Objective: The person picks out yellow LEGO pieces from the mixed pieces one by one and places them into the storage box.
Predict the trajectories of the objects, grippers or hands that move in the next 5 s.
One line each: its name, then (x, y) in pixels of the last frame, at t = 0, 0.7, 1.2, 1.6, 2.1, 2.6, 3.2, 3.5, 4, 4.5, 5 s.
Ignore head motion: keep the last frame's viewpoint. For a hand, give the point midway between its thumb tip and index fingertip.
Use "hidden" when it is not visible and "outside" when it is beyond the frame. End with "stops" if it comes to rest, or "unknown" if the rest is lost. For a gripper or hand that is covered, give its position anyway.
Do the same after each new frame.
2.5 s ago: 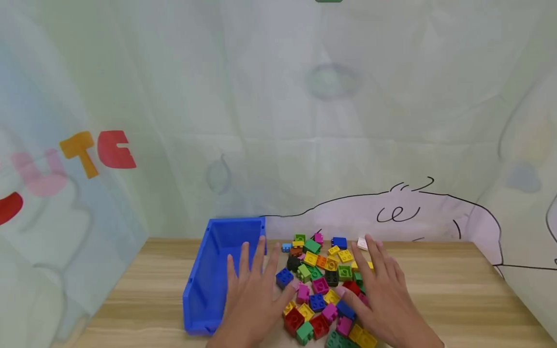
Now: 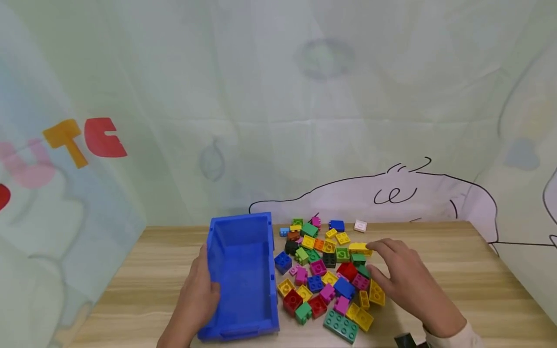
small narrow yellow brick: (364, 299) (364, 299) (363, 298) (350, 286) (265, 285) (256, 299) (260, 314) stops
right hand: (353, 258) (348, 297) (348, 300) (337, 289) (254, 286) (243, 302) (246, 301) (270, 276) (363, 252) (359, 283) (359, 287)

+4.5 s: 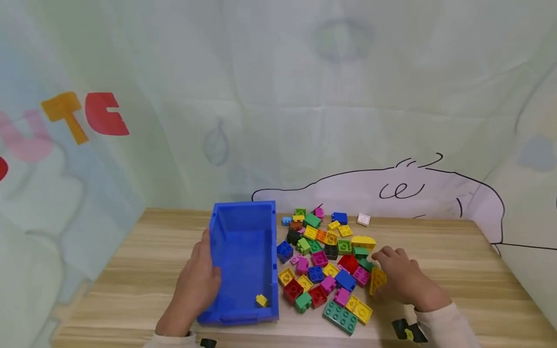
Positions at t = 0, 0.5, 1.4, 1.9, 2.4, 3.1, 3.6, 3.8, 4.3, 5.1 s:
long curved yellow brick: (377, 281) (376, 280) (322, 258) (260, 265) (259, 274) (255, 283) (251, 274) stops
right hand: (359, 277) (358, 281) (304, 256) (243, 262) (242, 274) (244, 282) (303, 246) (330, 245) (321, 257) (316, 269)

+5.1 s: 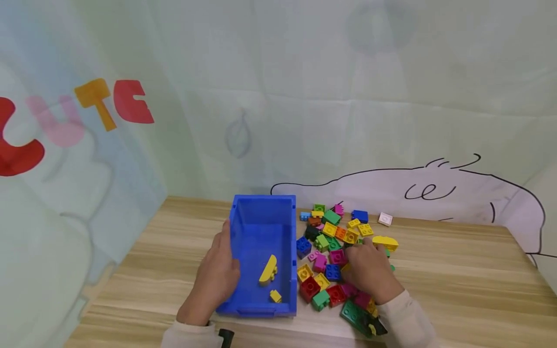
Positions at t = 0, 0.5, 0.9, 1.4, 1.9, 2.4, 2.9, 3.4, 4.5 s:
square yellow brick: (346, 268) (343, 262) (290, 272) (275, 283) (262, 295) stops
square yellow brick: (305, 274) (305, 274) (305, 274) (305, 274) (305, 274) (305, 274) (305, 274) (305, 271) (279, 272)
right hand: (333, 268) (327, 264) (279, 271) (263, 284) (267, 284) (320, 245) (298, 263) (294, 271) (269, 273)

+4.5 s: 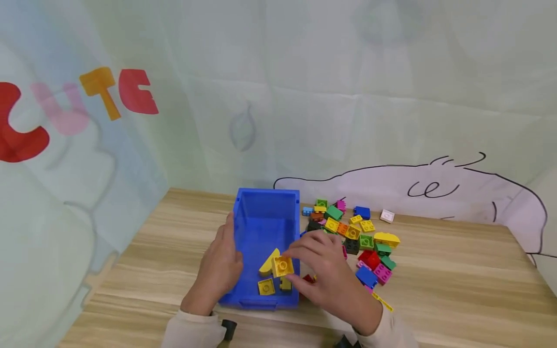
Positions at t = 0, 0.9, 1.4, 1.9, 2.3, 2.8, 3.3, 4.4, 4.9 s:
square yellow brick: (282, 266) (280, 277) (280, 284) stops
square yellow brick: (323, 276) (323, 276) (323, 276) (323, 276) (323, 276) (316, 277) (316, 277) (281, 271) (269, 273)
right hand: (272, 266) (268, 278) (269, 278) (312, 254) (305, 271) (301, 275) (302, 277) (264, 273) (254, 276)

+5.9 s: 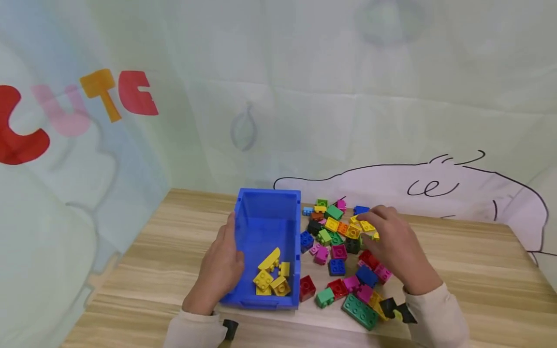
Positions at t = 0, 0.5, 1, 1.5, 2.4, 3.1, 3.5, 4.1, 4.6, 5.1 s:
long curved yellow brick: (385, 237) (384, 236) (385, 236) (381, 225) (269, 275) stops
square yellow brick: (352, 232) (352, 232) (352, 232) (352, 232) (352, 232) (352, 232) (352, 232) (352, 229) (353, 232) (344, 217)
right hand: (346, 229) (368, 233) (368, 236) (360, 228) (254, 274) (316, 231) (346, 221) (338, 228) (337, 233) (333, 218)

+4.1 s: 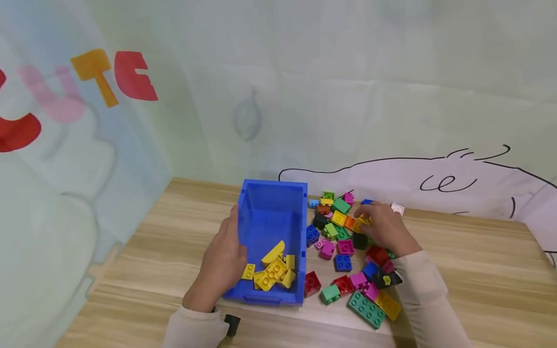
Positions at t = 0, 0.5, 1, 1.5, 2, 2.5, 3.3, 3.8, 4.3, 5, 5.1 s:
square yellow brick: (359, 224) (360, 228) (352, 213) (293, 251) (288, 233) stops
long rectangular yellow brick: (388, 304) (388, 304) (388, 304) (388, 304) (388, 304) (388, 304) (386, 300) (384, 299) (359, 287) (288, 271) (288, 271)
right hand: (345, 223) (344, 228) (341, 215) (282, 246) (274, 250) (340, 257) (372, 303) (370, 301) (341, 287) (274, 273) (275, 273)

